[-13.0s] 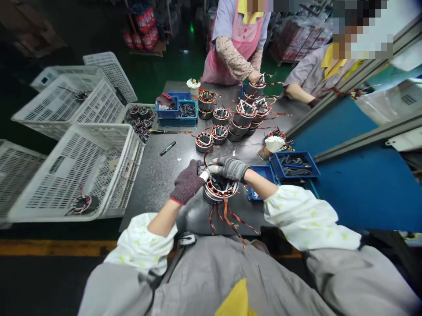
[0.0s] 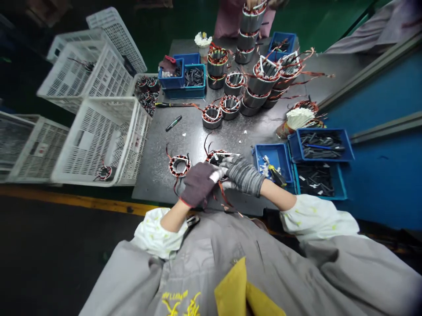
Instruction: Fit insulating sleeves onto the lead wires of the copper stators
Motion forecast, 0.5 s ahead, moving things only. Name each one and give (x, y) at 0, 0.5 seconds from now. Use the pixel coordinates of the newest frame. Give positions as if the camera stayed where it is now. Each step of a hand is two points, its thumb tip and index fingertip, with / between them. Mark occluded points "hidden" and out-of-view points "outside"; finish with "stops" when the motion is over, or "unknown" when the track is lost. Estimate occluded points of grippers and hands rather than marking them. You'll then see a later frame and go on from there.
left hand: (218, 172)/(217, 175) (211, 166)/(207, 167)
right hand: (220, 185)/(217, 174) (221, 173)/(219, 176)

